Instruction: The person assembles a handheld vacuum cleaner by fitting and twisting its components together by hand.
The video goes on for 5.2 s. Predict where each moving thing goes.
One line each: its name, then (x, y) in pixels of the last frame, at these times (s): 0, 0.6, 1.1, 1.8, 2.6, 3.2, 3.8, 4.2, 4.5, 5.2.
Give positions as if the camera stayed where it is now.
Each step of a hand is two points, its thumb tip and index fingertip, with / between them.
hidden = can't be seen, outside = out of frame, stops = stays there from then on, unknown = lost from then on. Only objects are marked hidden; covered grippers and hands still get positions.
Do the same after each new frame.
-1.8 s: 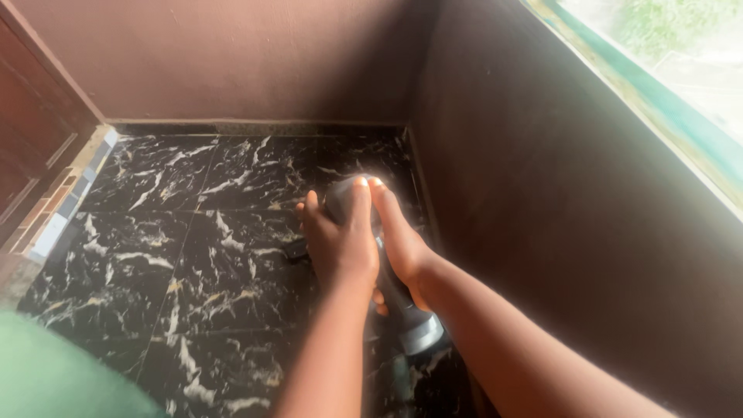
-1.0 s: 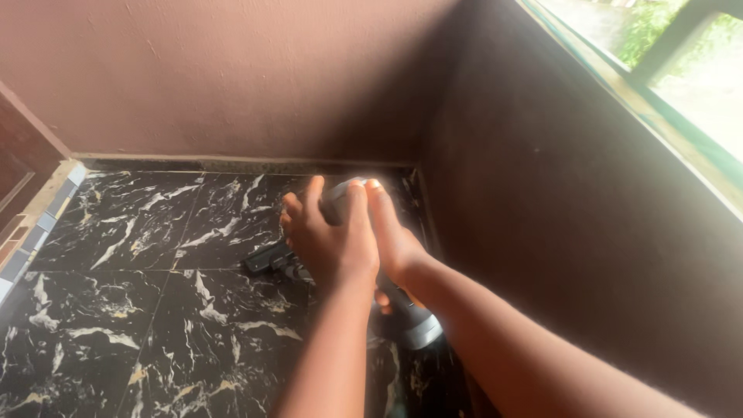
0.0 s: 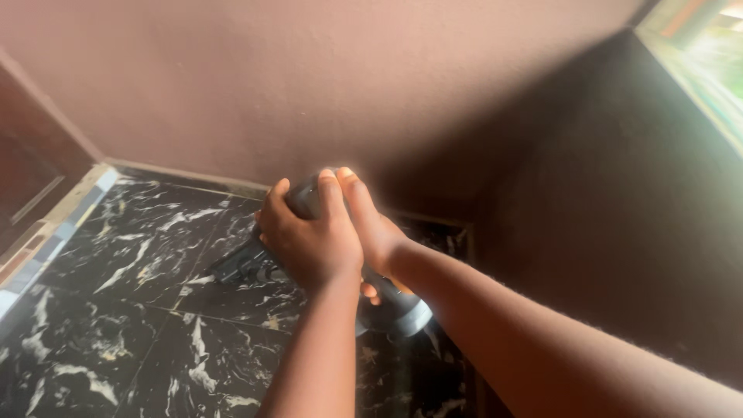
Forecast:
grey cordless stick vacuum cleaner: (308, 203) (233, 104) (187, 74) (136, 34) (78, 13) (118, 17) (242, 30) (239, 21) (184, 29) outside
left hand: (326, 177)/(282, 188) (241, 76)/(204, 100) (189, 42)/(156, 76) (139, 3)/(106, 45) outside/(54, 33) outside/(71, 24) outside/(204, 27) outside/(204, 16) outside/(153, 35) outside
right hand: (344, 172)/(305, 231) (253, 70)/(230, 133) (199, 38)/(193, 100) outside/(135, 56) outside/(76, 29) outside/(110, 34) outside/(233, 37) outside/(232, 38) outside/(190, 61) outside

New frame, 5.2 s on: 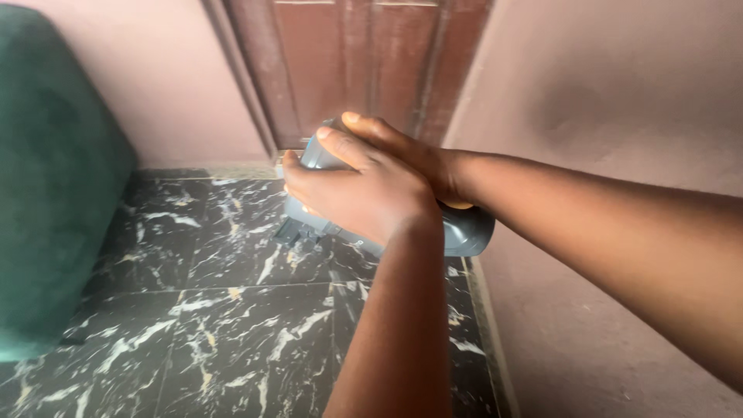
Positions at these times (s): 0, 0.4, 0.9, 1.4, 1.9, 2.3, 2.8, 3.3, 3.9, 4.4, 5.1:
grey cordless stick vacuum cleaner: (322, 163) (281, 122) (260, 62) (219, 33) (158, 11) outside outside outside (191, 20) (136, 56) (91, 44)
left hand: (320, 131)/(288, 154) (276, 82)/(250, 116) (259, 29)/(239, 67) outside/(191, 34) outside/(126, 18) outside/(114, 16) outside outside outside/(126, 9) (46, 20)/(46, 73) outside/(3, 60)
right hand: (378, 110)/(348, 147) (318, 79)/(309, 107) (275, 43)/(272, 52) (233, 2)/(230, 54) outside/(175, 30) outside/(146, 3) outside outside outside/(173, 48) outside/(119, 67) outside/(75, 54)

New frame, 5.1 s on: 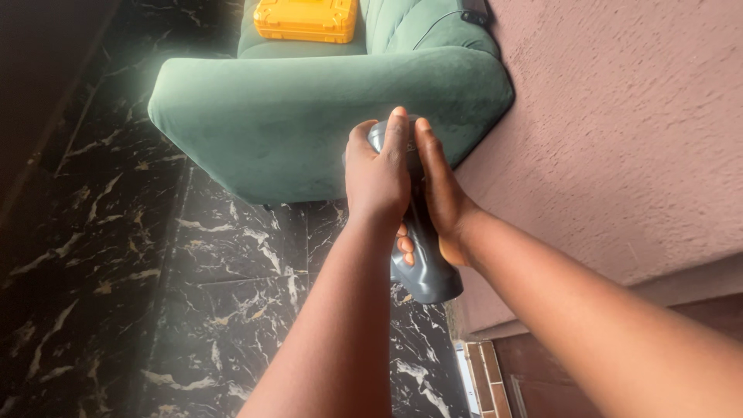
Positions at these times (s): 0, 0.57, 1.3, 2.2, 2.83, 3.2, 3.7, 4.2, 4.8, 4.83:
grey cordless stick vacuum cleaner: (416, 197) (467, 291) (415, 258) (389, 243) (374, 210) (346, 221) (314, 307) (343, 364) (214, 298) (209, 294)
left hand: (400, 111)/(375, 124) (433, 191)/(401, 192) (444, 241)/(378, 213) (350, 196)/(343, 192) (312, 165)/(334, 165) (310, 224)/(310, 212) (341, 331)/(269, 322) (412, 375)/outside (253, 308)/(249, 322) (247, 305)/(247, 315)
right hand: (427, 118)/(379, 197) (486, 205)/(401, 265) (469, 234)/(409, 355) (409, 194)/(347, 269) (359, 223)/(346, 235) (353, 241)/(340, 251) (339, 321)/(313, 352) (400, 343)/(376, 401) (253, 305)/(240, 340) (247, 304)/(235, 336)

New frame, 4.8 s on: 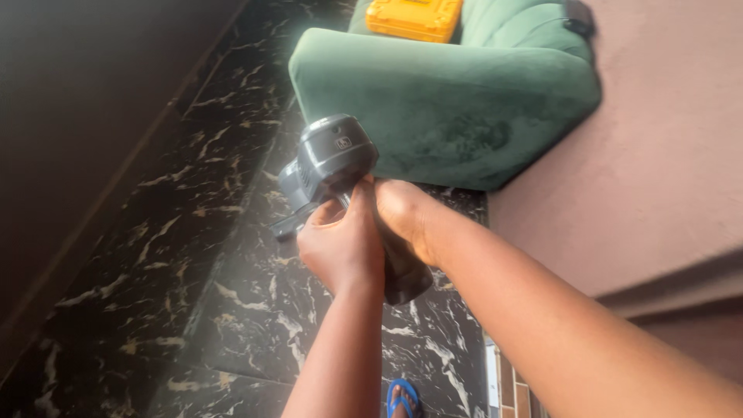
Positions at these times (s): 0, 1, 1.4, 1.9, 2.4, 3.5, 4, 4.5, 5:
grey cordless stick vacuum cleaner: (336, 172) (260, 75) (221, 52) outside outside outside outside outside outside
left hand: (364, 178)/(352, 199) (267, 87)/(273, 115) (225, 65)/(227, 90) (209, 11)/(217, 41) outside/(213, 4) outside outside outside outside
right hand: (358, 186)/(340, 212) (271, 100)/(254, 116) (224, 70)/(207, 88) (203, 10)/(192, 29) outside/(198, 4) outside outside outside outside

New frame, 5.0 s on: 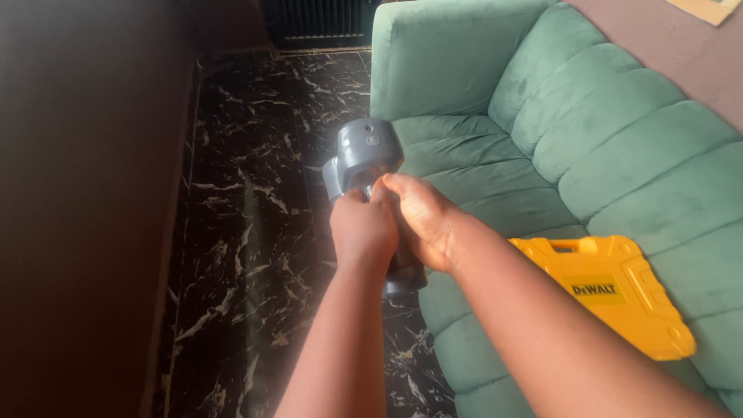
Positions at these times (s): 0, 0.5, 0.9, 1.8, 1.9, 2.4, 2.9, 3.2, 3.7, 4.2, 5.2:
grey cordless stick vacuum cleaner: (367, 164) (347, 83) (337, 34) outside outside outside outside outside outside outside outside
left hand: (382, 184)/(368, 193) (357, 100)/(352, 116) (348, 47)/(344, 66) outside/(333, 0) outside outside outside outside outside outside outside
right hand: (385, 177)/(356, 201) (360, 92)/(340, 115) (346, 39)/(331, 63) outside outside outside outside outside outside outside outside

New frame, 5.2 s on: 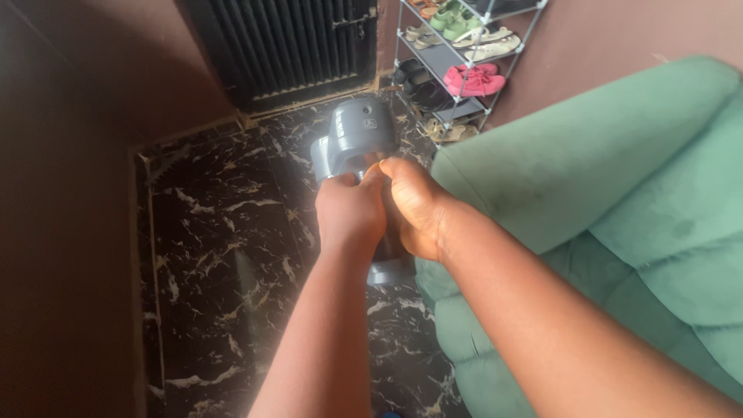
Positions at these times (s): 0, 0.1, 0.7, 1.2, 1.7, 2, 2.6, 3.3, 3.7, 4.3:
grey cordless stick vacuum cleaner: (358, 145) (364, 162) (412, 360) outside outside outside hidden hidden hidden hidden
left hand: (378, 170)/(373, 190) (385, 189)/(379, 208) (443, 397)/(432, 407) outside outside outside unknown
right hand: (378, 165)/(344, 184) (383, 184)/(348, 203) (449, 392)/(396, 399) outside outside outside unknown

